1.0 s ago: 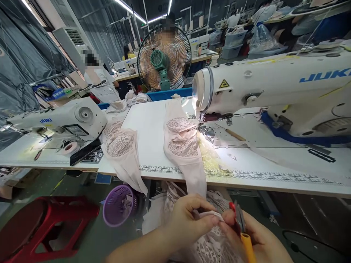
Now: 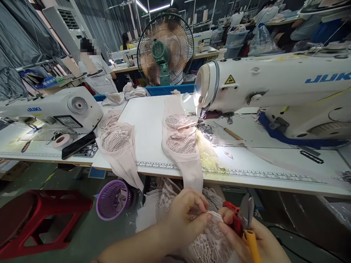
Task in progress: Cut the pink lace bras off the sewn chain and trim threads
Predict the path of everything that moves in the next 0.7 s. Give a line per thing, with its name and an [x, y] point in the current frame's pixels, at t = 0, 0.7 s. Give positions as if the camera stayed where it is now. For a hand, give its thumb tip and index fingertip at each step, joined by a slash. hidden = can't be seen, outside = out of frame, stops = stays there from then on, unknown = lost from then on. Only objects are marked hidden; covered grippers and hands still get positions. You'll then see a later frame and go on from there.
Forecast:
pink lace bra: [208, 243] [214, 238]

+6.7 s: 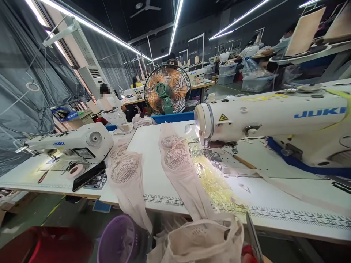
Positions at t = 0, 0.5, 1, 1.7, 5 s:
pink lace bra: hidden [190, 250] outside outside outside

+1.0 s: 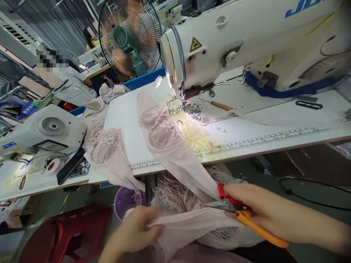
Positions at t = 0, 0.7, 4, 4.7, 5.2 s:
scissors with red and orange handles: [233, 207] [216, 194] hidden hidden [226, 230]
pink lace bra: [189, 228] [210, 226] [220, 224] [227, 231] [211, 246]
left hand: [156, 228]/[154, 231] [208, 209]/[202, 209] [183, 208]/[189, 201] [195, 223]/[197, 225] [206, 230]/[208, 227]
right hand: [235, 210]/[241, 213] [218, 202]/[224, 202] unknown

